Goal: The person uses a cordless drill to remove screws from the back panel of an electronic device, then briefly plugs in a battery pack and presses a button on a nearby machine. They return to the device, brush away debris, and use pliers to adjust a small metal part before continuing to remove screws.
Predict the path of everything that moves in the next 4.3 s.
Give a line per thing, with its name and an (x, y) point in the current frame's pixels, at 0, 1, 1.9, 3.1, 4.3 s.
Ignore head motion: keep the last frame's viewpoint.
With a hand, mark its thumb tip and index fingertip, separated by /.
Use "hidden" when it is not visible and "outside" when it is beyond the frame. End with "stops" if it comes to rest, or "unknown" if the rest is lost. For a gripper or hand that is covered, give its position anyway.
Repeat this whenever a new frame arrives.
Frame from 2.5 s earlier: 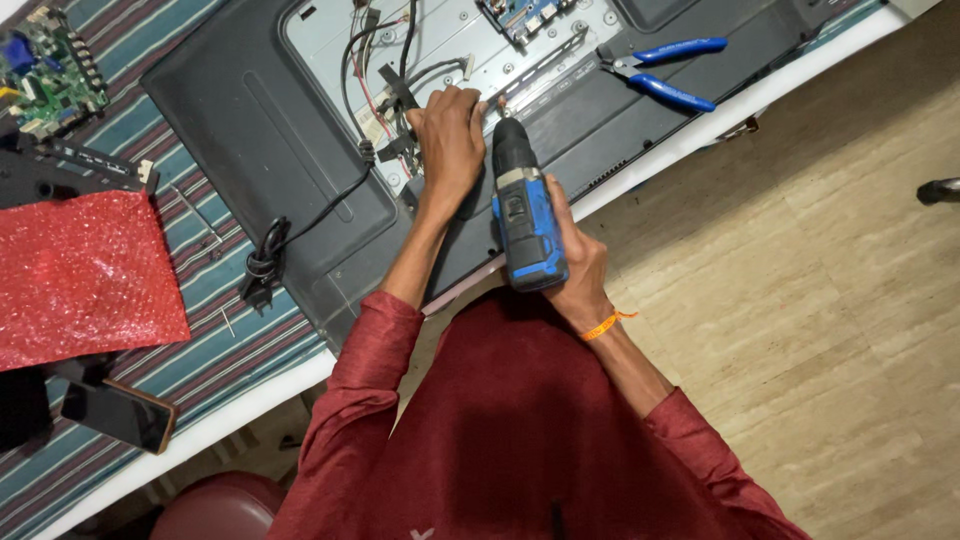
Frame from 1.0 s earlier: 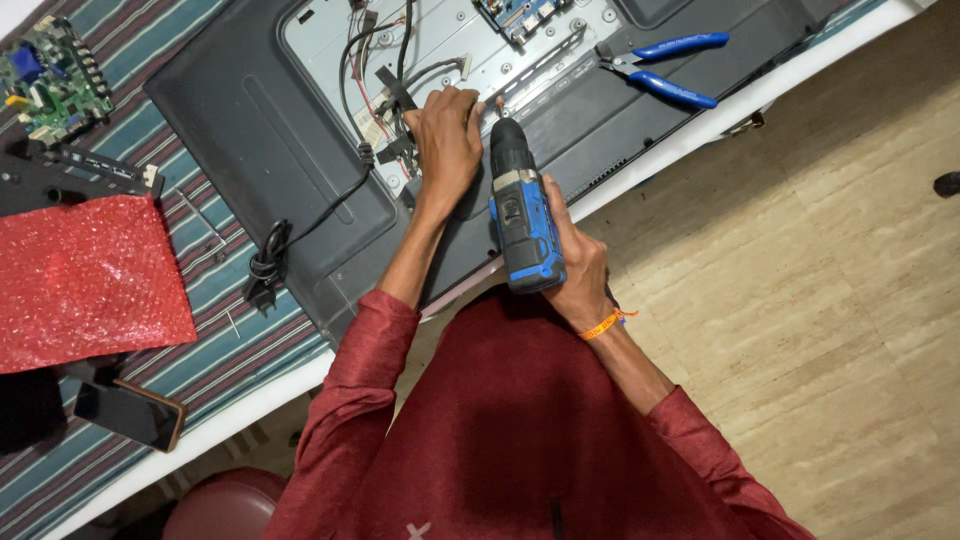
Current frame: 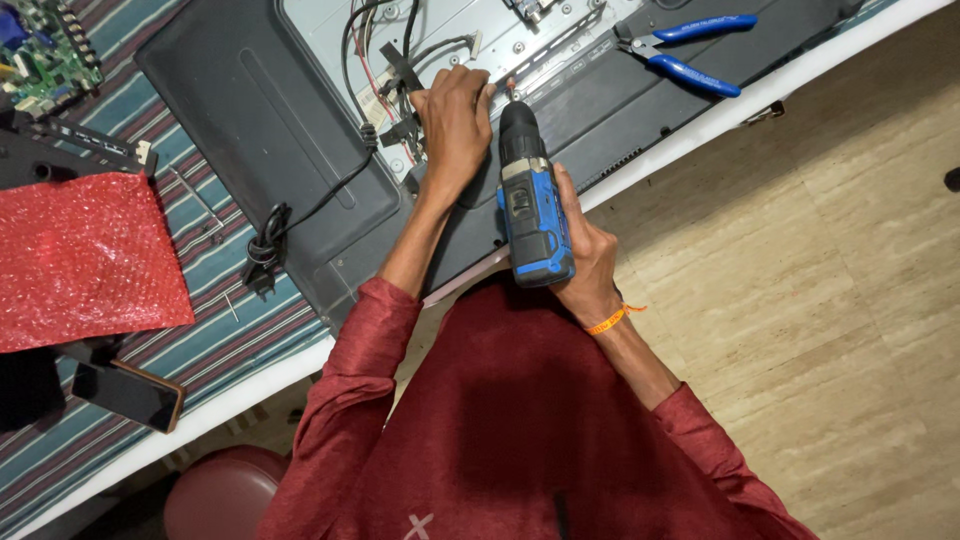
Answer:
blue and black cordless drill: (533, 204) (533, 205) (532, 206) (560, 209) (479, 343)
left hand: (492, 89)/(489, 83) (492, 88)/(489, 83) (492, 89)/(490, 83) (493, 88)/(490, 82) (389, 355)/(441, 297)
right hand: (536, 229)/(566, 161) (535, 225)/(566, 161) (537, 225)/(566, 162) (548, 237)/(597, 170) (674, 56)/(687, 12)

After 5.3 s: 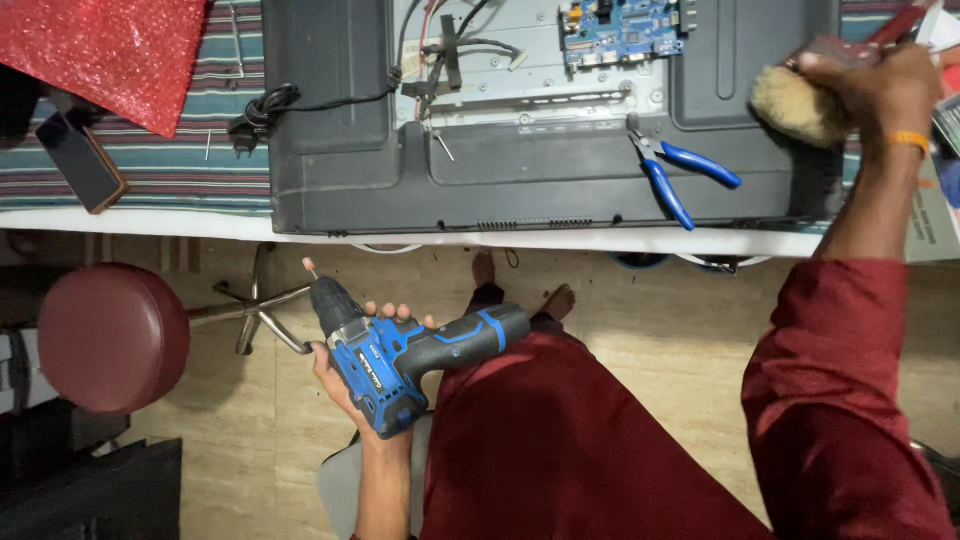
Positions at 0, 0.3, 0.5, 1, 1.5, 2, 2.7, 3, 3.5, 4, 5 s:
blue and black cordless drill: (393, 357) (360, 320) (350, 290) (342, 262) (385, 256) (399, 251) (382, 273) (369, 268) (374, 257) (371, 273) (426, 307)
red-handled paintbrush: (833, 78) (634, 111) (446, 128) (602, 104) (807, 48) (890, 8) outside outside outside outside outside
blue circuit board: (621, 30) (621, 30) (621, 30) (621, 30) (621, 30) (621, 30) (621, 30) outside outside stops
left hand: (310, 346)/(369, 315) (285, 308)/(342, 275) (281, 267)/(344, 244) (284, 230)/(350, 217) (318, 227)/(379, 205) (332, 227)/(395, 207) (311, 259)/(372, 229) (300, 263)/(364, 238) (307, 251)/(374, 233) (315, 257)/(379, 230) (362, 294)/(420, 261)
right hand: (813, 74)/(835, 82) (584, 128)/(593, 92) (477, 149)/(446, 117) (616, 121)/(591, 95) (804, 82)/(794, 66) (774, 46)/(805, 29) (674, 46)/(685, 8) outside (642, 55)/(669, 40) (770, 18)/outside outside

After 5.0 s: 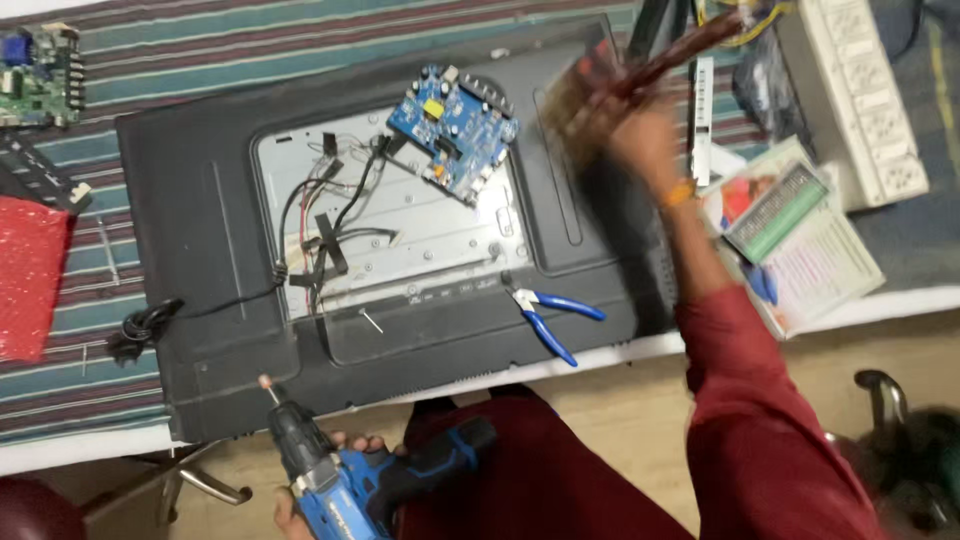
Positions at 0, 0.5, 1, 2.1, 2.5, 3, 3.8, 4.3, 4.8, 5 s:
blue and black cordless drill: (357, 483) (407, 466) (433, 430) (329, 428) (452, 387) (552, 298) (581, 195) hidden hidden hidden
blue-handled cutting pliers: (547, 315) (547, 315) (547, 315) (547, 315) (547, 315) (545, 310) (540, 302) (430, 303) (430, 291) (425, 301)
red-handled paintbrush: (615, 87) outside (662, 211) (564, 185) (542, 239) (542, 239) hidden hidden hidden hidden
left hand: (286, 490)/(344, 428) (332, 480)/(383, 420) (348, 424)/(411, 369) (258, 396)/(330, 345) (396, 381)/(433, 348) (349, 364)/(348, 342) (397, 347)/(391, 334) (386, 282)/(382, 268) (391, 275)/(389, 274) (390, 275)/(389, 274)
right hand: (586, 124)/(601, 97) (571, 46)/(594, 34) (647, 207)/(659, 182) (591, 182)/(615, 148) (422, 438)/(434, 377) (584, 319)/(573, 287) (528, 330)/(550, 285) (419, 315)/(436, 301) (414, 296)/(424, 301) (423, 289)/(421, 306)

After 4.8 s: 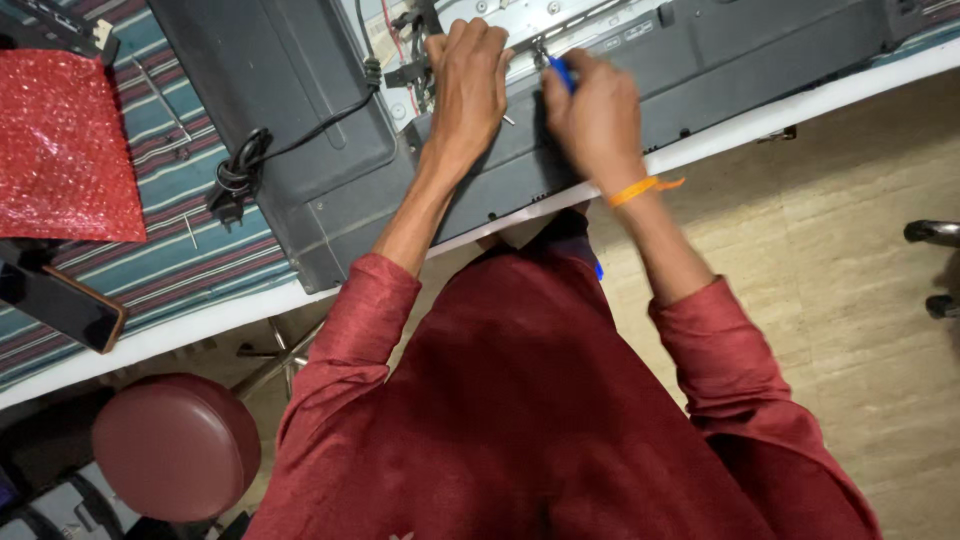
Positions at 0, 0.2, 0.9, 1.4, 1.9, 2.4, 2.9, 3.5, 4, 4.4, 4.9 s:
blue-handled cutting pliers: (558, 69) (551, 88) (565, 62) (557, 81) (555, 84) (566, 68) (551, 64) (553, 65) (548, 64) (566, 53) outside
right hand: (549, 69)/(559, 78) (557, 58)/(553, 88) (567, 84)/(572, 68) (550, 66)/(551, 69) (550, 80)/(550, 72) (558, 88)/(560, 65) (562, 78)/(561, 56) (556, 78)/(557, 61) (563, 78)/(557, 47) (578, 73)/(562, 38) (631, 11)/outside

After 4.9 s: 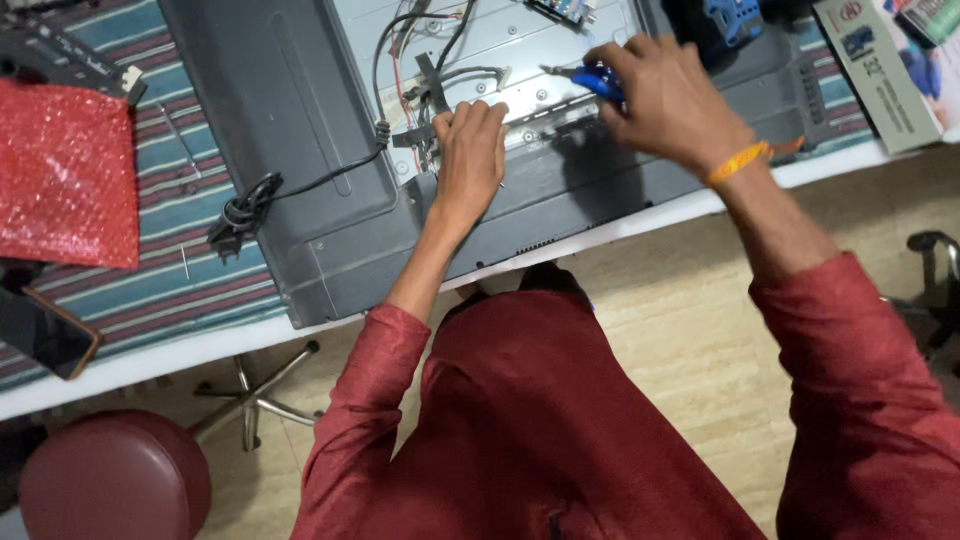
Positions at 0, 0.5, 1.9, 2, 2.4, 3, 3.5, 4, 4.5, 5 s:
blue-handled cutting pliers: (594, 83) (618, 64) (592, 63) (593, 67) (590, 76) (571, 72) (836, 88) (856, 68) stops
left hand: (505, 132)/(507, 110) (513, 126)/(529, 95) (522, 130)/(516, 113) (523, 129)/(516, 113) (521, 128)/(516, 114) (523, 127)/(517, 112) (537, 121)/(531, 101) (504, 132)/(496, 122) (453, 202)/(439, 190) (481, 172)/(468, 150)
right hand: (606, 103)/(598, 56) (625, 92)/(613, 45) (586, 95)/(588, 49) (575, 97)/(577, 59) (558, 89)/(565, 73) (567, 82)/(561, 58) (827, 83)/(842, 66) outside outside outside

